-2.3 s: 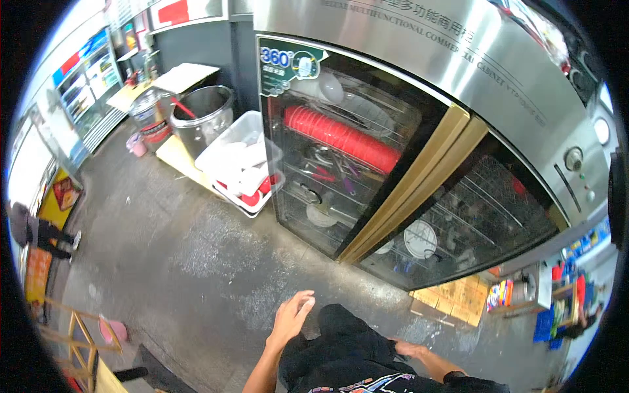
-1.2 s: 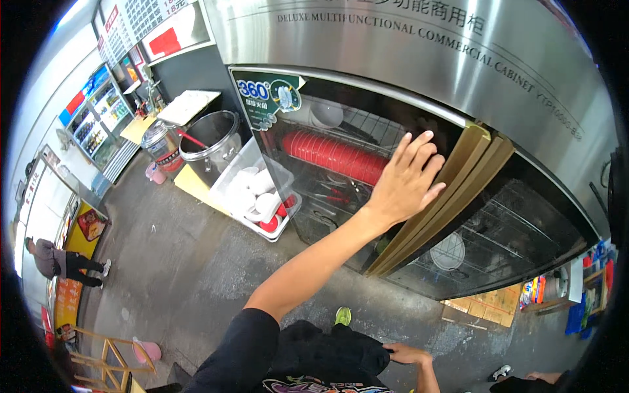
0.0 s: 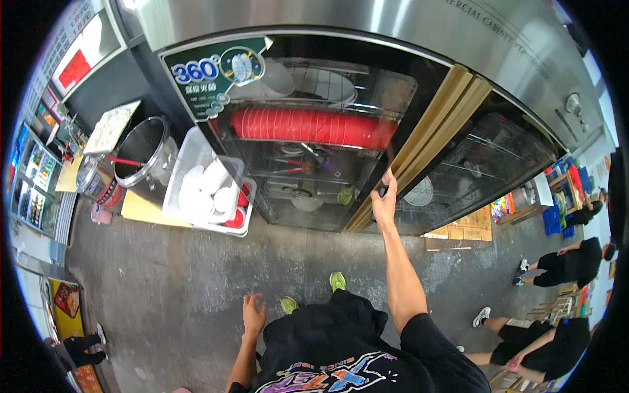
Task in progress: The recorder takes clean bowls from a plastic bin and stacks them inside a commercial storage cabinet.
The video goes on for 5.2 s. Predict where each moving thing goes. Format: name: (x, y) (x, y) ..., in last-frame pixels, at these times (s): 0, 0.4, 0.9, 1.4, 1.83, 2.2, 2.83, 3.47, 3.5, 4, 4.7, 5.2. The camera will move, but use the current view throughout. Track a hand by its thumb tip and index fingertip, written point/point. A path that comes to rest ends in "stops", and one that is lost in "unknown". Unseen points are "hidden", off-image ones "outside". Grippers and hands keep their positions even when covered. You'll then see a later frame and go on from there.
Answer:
glass cabinet door with green sticker and gold handle: (310, 147) (306, 149) (307, 169) (258, 208) (234, 217) (242, 222) (270, 188) (250, 208) (253, 204) (281, 190) (280, 191) (266, 201)
small black handheld device: (382, 192) (393, 196) (396, 257) (358, 278) (327, 292) (321, 302) (308, 323) (280, 325) (279, 325) (267, 325) (266, 364) hidden
left hand: (264, 305)/(260, 296) (292, 244)/(291, 229) (366, 274)/(369, 252) (335, 326)/(317, 325) (307, 325)/(302, 317) (333, 328)/(321, 324) (321, 317)/(312, 312) (326, 302)/(329, 298) (326, 304)/(328, 299) (272, 338)/(270, 321) (270, 357)/(269, 349) (264, 347)/(265, 339)
right hand: (373, 193)/(388, 169) (388, 197)/(406, 177) (391, 248)/(397, 232) (347, 308)/(350, 294) (321, 298)/(319, 285) (329, 292)/(328, 283) (347, 294)/(350, 289) (336, 306)/(335, 306) (338, 304)/(336, 304) (331, 311)/(333, 308) (329, 298)/(335, 290) (332, 294)/(335, 278)

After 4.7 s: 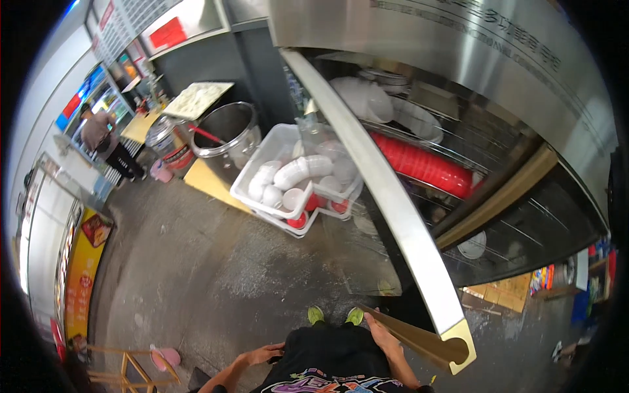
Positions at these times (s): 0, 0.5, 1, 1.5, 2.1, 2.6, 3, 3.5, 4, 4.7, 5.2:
glass cabinet door with green sticker and gold handle: (364, 206) (345, 211) (330, 207) (355, 205) (374, 203) (280, 118) stops
white bowl (base of a stack): (294, 199) (294, 199) (294, 199) (294, 199) (294, 199) (294, 199) (294, 199) (294, 199) (298, 203) (305, 209) (298, 202)
left hand: (284, 352)/(285, 344) (284, 341)/(287, 334) (297, 332)/(301, 323) (296, 328)/(292, 325) (291, 316)/(287, 315) (263, 226)/(263, 226) (270, 200)/(268, 196) (268, 204)/(265, 202) (280, 203)/(278, 205) (272, 196)/(269, 201) (268, 191)/(266, 194)
right hand: (367, 316)/(374, 311) (369, 314)/(378, 300) (376, 313)/(388, 293) (373, 312)/(382, 295) (383, 311)/(386, 309) (353, 304)/(351, 298) (299, 242)/(301, 235) (283, 215)/(285, 210) (294, 217)/(296, 216) (292, 224)/(296, 222) (294, 211)/(292, 208)

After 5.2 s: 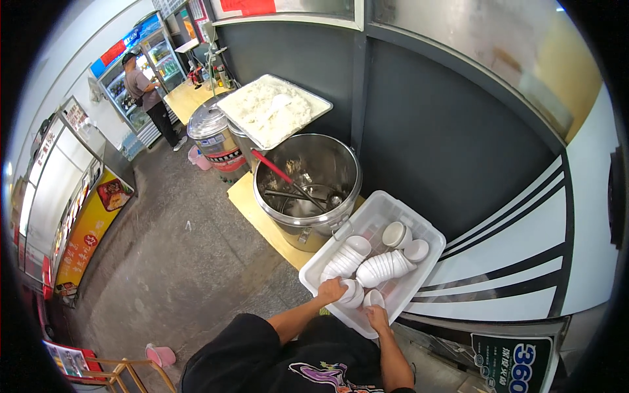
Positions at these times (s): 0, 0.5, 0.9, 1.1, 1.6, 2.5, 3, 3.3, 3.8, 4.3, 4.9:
white bowl (base of a stack): (374, 301) (380, 302) (397, 289) (395, 292) (395, 292) (388, 320) (386, 332) (386, 332) (385, 324) (386, 319) (384, 319)
white bowl: (350, 293) (356, 292) (376, 298) (380, 302) (380, 298) (374, 316) hidden hidden hidden hidden hidden
white bowl: hidden hidden hidden hidden hidden (356, 293) (356, 293) (353, 294) (356, 297) (364, 282) (397, 308)
left hand: (347, 286)/(340, 281) (361, 296)/(353, 283) (366, 313)/(372, 300) (371, 314)/(376, 302) (372, 313)/(375, 303) (364, 332)/(370, 322) (352, 300)/(348, 295) (357, 298)/(352, 297) (354, 298)/(351, 297) (360, 290)/(357, 288) (384, 335)/(392, 329)
right hand: (367, 313)/(365, 307) (382, 310)/(386, 301) (397, 306)/(402, 296) (393, 311)/(396, 300) (389, 315)/(389, 307) (388, 327)/(390, 317) (385, 340)/(389, 328) (386, 341)/(389, 329) (389, 330)/(390, 322) (390, 324)/(389, 317) (398, 320)/(387, 314)

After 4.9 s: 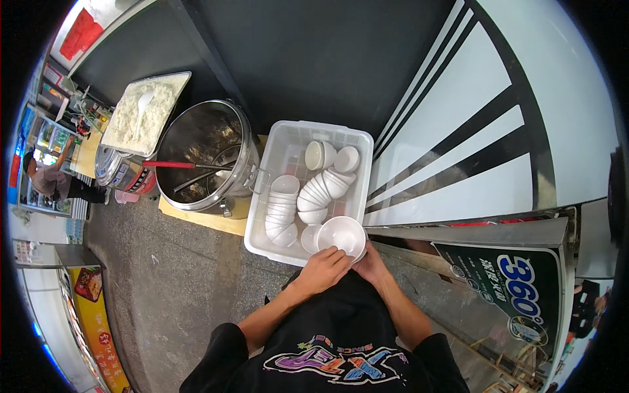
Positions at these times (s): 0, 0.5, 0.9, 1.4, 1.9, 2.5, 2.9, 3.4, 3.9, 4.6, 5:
white bowl (base of a stack): (346, 246) (350, 247) (348, 251) (361, 249) (363, 258) (351, 253) (344, 252) (344, 254) (344, 251) (358, 259) (360, 265)
white bowl: (341, 237) (348, 242) (347, 245) (361, 244) (362, 255) (351, 250) (343, 248) hidden hidden hidden hidden
white bowl: (311, 238) (311, 238) (311, 238) (311, 238) (312, 237) (313, 238) (296, 226) (336, 243) (344, 249) (349, 257) (350, 264)
left hand: (347, 268)/(351, 258) (353, 274)/(358, 263) (352, 275)/(359, 263) (314, 237)/(315, 234) (329, 254)/(330, 249) (314, 244)/(313, 238) (303, 239)/(301, 227) (342, 265)/(348, 254) (350, 274)/(356, 261) (308, 233)/(309, 223) (311, 236)/(312, 231)
right hand: (360, 241)/(347, 239) (374, 234)/(350, 233) (375, 239)/(349, 238) (390, 241)/(363, 234) (390, 251)/(366, 245) (373, 242)/(357, 241) (362, 241)/(350, 240) (358, 240)/(345, 238) (367, 237)/(344, 237) (381, 246)/(358, 242) (384, 253)/(363, 248)

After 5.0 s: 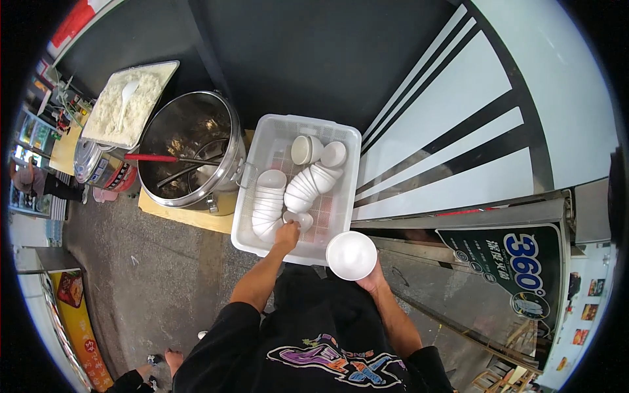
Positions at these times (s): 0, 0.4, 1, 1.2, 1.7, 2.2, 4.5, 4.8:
white bowl (base of a stack): (351, 258) (348, 254) (342, 248) (342, 247) (335, 246) (334, 247) (433, 363) (454, 355)
white bowl: (351, 255) (347, 251) (342, 245) (342, 243) hidden hidden hidden hidden
white bowl: (300, 221) (305, 229) (296, 234) (295, 217) (335, 240) (332, 242) (429, 363) (452, 356)
left hand: (298, 232)/(298, 226) (299, 231)/(299, 228) (289, 236)/(289, 234) (290, 234)/(290, 230) (329, 268)/(332, 261) (328, 274)/(331, 265) (430, 364)/(427, 354) (450, 352)/(447, 339)

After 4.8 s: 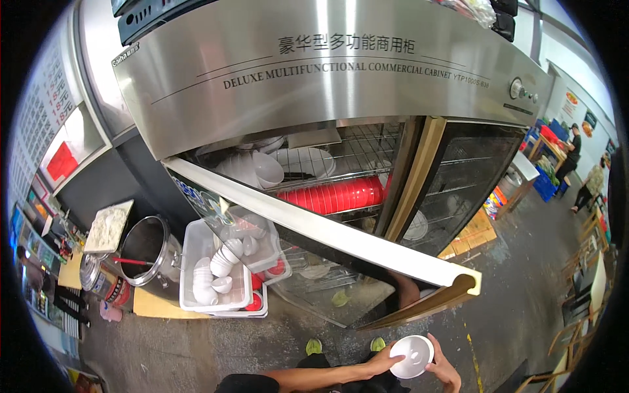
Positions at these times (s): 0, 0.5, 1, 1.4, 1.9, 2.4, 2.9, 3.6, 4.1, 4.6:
glass cabinet door with green sticker and gold handle: (310, 257) (261, 268) (190, 321) stops
white bowl (base of a stack): (413, 356) (411, 312) (393, 331) (373, 327) (341, 214) (293, 157) (278, 167) (276, 168) (269, 177) (275, 181)
white bowl: (409, 358) (408, 316) (390, 335) (374, 330) (356, 230) (309, 157) (293, 165) (289, 169) (285, 174) (289, 178)
left hand: (406, 355)/(402, 343) (405, 314)/(398, 301) (384, 334)/(373, 325) (365, 332)/(348, 324) (331, 235)/(309, 210) (303, 167)/(264, 155) (289, 176)/(258, 164) (278, 183)/(257, 171) (243, 168)/(224, 160) (250, 166)/(236, 157)
right hand: (421, 369)/(428, 336) (422, 324)/(424, 293) (410, 339)/(397, 306) (392, 329)/(377, 303) (361, 214)/(350, 188) (305, 150)/(304, 142) (287, 159)/(286, 150) (286, 158)/(287, 156) (278, 161)/(274, 160) (285, 172)/(286, 163)

